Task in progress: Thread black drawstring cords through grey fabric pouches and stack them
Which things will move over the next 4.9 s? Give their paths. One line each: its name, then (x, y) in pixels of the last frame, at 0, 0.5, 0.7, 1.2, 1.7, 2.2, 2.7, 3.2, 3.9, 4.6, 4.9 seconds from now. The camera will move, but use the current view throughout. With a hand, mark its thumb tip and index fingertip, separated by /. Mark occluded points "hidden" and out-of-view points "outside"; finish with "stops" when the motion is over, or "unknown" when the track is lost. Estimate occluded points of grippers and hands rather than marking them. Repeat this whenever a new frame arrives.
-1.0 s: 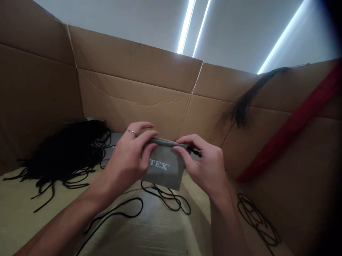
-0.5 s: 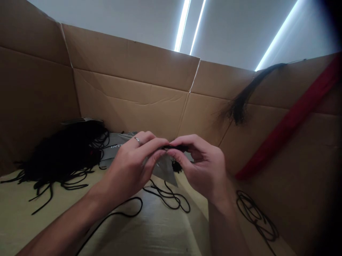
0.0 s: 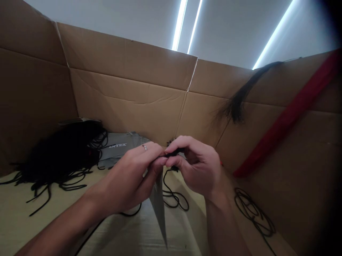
grey INTEX drawstring pouch: (158, 196) (146, 212) (145, 221) (154, 155) (164, 151) (161, 120) (155, 137) (181, 132) (186, 143) (188, 150) (183, 147)
left hand: (161, 159)/(161, 171) (165, 175)/(174, 189) (168, 180)/(169, 197) (156, 141)/(152, 154) (147, 147)/(145, 152) (136, 127)/(128, 133) (140, 134)/(147, 134) (158, 146)/(167, 133) (180, 167)/(178, 149) (181, 172)/(182, 155) (181, 172)/(181, 154)
right hand: (161, 158)/(165, 154) (172, 172)/(166, 169) (174, 170)/(167, 174) (161, 163)/(166, 140) (178, 143)/(184, 153) (186, 130)/(187, 133) (189, 128)/(183, 133) (193, 134)/(197, 134) unknown

